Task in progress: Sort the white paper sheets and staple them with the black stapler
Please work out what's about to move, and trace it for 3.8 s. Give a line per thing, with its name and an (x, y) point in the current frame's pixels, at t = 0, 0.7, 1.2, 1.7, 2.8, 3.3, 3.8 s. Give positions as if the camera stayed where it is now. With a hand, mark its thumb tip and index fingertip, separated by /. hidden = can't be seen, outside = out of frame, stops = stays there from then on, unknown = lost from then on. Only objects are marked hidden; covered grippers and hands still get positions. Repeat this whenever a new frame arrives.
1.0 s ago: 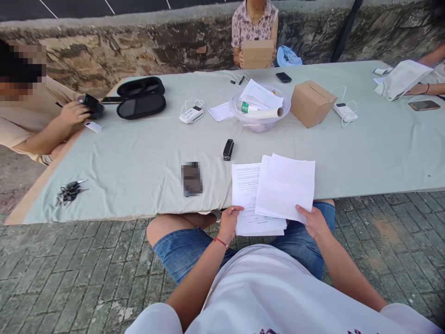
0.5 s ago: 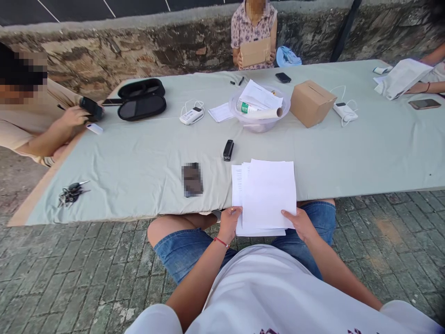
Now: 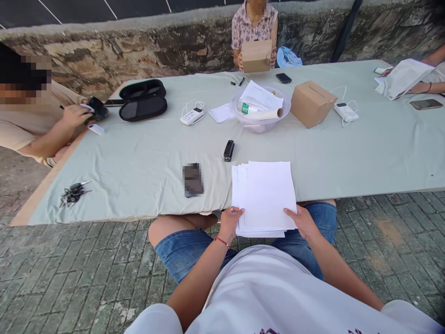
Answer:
left hand: (245, 209)/(240, 212) (243, 210)/(239, 210) (242, 210)/(237, 204) (243, 213)/(231, 200) (251, 229)/(249, 217) stops
right hand: (285, 209)/(282, 204) (302, 206)/(302, 201) (289, 208)/(287, 204) (312, 200)/(311, 199) (271, 197)/(265, 186) unknown

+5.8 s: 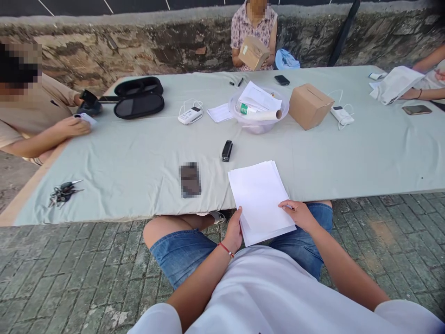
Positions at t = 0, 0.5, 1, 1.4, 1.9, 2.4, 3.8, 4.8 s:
stack of white paper sheets: (261, 201) (262, 203) (263, 204) (254, 147) (257, 160) (257, 158) (257, 194) (259, 203)
left hand: (242, 207)/(249, 207) (249, 214)/(249, 211) (248, 209)/(248, 207) (237, 155)/(237, 144) (243, 160)/(241, 150) (241, 161)/(241, 156) (238, 182)/(243, 181) (241, 186)/(244, 185)
right hand: (284, 207)/(279, 208) (296, 204)/(292, 207) (277, 204)/(273, 203) (275, 163)/(271, 157) (274, 161)/(270, 149) (271, 167)/(267, 159) (275, 193)/(269, 194) (278, 199)/(272, 200)

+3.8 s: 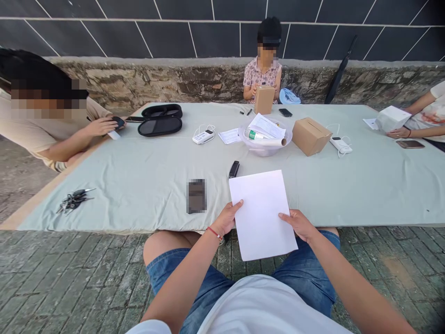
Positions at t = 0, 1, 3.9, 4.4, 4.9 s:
stack of white paper sheets: (262, 214) (264, 224) (263, 220) (261, 216) (261, 216)
right hand: (280, 214)/(274, 216) (283, 222)/(276, 222) (279, 194)/(275, 196) (276, 193)/(273, 197) (275, 193)/(272, 196)

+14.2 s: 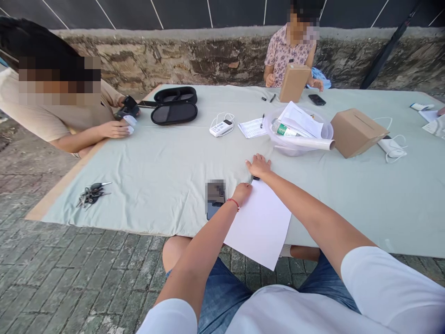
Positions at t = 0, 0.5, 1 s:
stack of white paper sheets: (259, 224) (257, 228) (271, 228)
left hand: (251, 188)/(252, 192) (251, 189)/(252, 193) (251, 207)/(252, 214)
right hand: (247, 161)/(254, 157) (247, 164)/(248, 163) (307, 241)/(302, 251)

